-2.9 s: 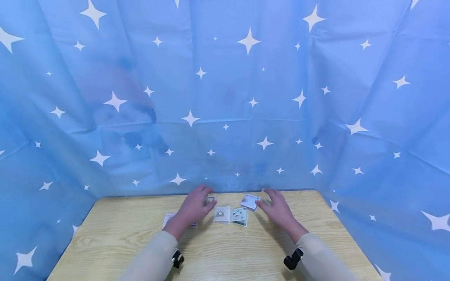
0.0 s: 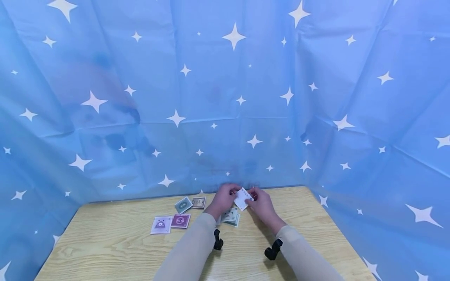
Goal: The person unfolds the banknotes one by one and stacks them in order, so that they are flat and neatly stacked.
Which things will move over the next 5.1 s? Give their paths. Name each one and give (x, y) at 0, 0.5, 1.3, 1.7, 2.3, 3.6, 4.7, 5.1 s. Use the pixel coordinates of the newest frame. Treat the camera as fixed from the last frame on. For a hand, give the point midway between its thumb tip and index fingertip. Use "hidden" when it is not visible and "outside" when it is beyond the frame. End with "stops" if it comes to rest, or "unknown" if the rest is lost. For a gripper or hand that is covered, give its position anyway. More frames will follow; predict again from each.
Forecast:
pale blue 10 banknote: (243, 198) (243, 195) (230, 216) (223, 229) (214, 245) (210, 248) (214, 245) (215, 244)
left hand: (245, 192) (245, 189) (229, 210) (222, 224) (215, 236) stops
right hand: (252, 198) (253, 193) (240, 210) (233, 221) (222, 234) (220, 237) (224, 233) (225, 232)

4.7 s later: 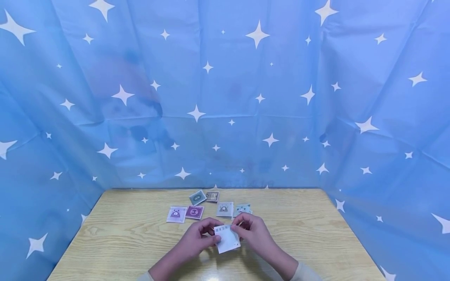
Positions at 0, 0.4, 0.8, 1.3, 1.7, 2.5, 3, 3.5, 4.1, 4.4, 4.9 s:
left hand: (228, 233) (228, 231) (228, 229) (227, 233) (227, 228) (220, 231) (220, 232) (220, 234) stops
right hand: (237, 228) (238, 227) (238, 225) (241, 225) (241, 225) (244, 229) (244, 232) stops

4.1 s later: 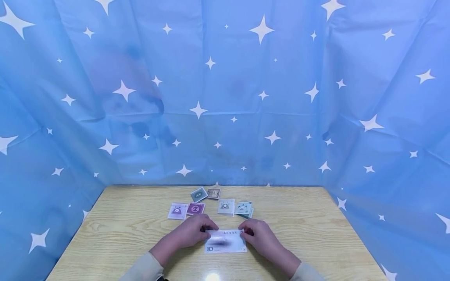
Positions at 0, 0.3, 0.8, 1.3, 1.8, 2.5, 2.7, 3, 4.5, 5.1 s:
left hand: (219, 233) (220, 234) (219, 234) (220, 234) (219, 228) (198, 210) (188, 206) (181, 204) (181, 210) (178, 207)
right hand: (244, 234) (244, 234) (244, 233) (244, 233) (243, 229) (226, 216) (217, 212) (206, 210) (187, 212) (186, 212)

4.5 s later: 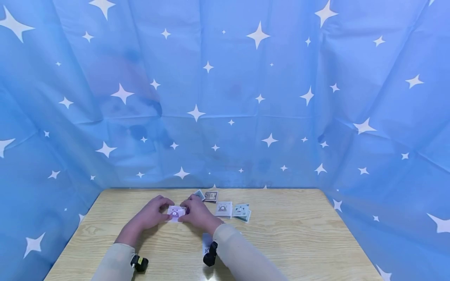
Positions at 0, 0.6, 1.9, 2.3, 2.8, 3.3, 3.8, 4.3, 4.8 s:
light purple 5 banknote: (176, 213) (174, 214) (182, 210) (194, 213) (209, 219) (217, 223) (226, 227) stops
left hand: (178, 213) (176, 209) (182, 205) (194, 209) (209, 215) (217, 218) (225, 222) (226, 222) (228, 224)
right hand: (184, 214) (184, 214) (191, 205) (202, 209) (217, 213) (226, 216) (234, 221) (235, 221) (237, 219)

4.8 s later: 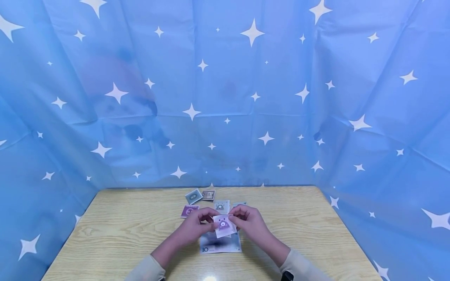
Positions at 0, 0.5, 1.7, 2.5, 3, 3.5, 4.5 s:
light purple 5 banknote: (224, 226) (226, 224) (219, 226) (223, 231) (221, 238) (221, 242) (220, 242)
left hand: (225, 222) (224, 220) (223, 218) (217, 224) (216, 231) (216, 235) (215, 237)
right hand: (234, 218) (236, 216) (238, 217) (242, 222) (240, 230) (239, 234) (237, 236)

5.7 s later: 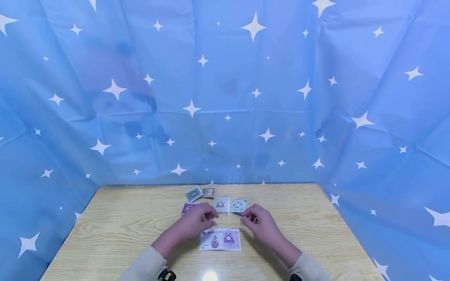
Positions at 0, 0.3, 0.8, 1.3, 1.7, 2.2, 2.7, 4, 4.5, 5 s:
light green banknote: (238, 206) (238, 206) (238, 206) (240, 208) (240, 208) (240, 208) (242, 207) (240, 206) (233, 213) (224, 221)
left hand: (222, 221) (231, 211) (244, 203) (245, 206) (244, 208) (245, 208) (246, 205) (246, 201) (237, 209) (229, 216)
right hand: (247, 219) (251, 208) (252, 202) (250, 207) (249, 209) (249, 210) (251, 210) (251, 202) (243, 209) (234, 216)

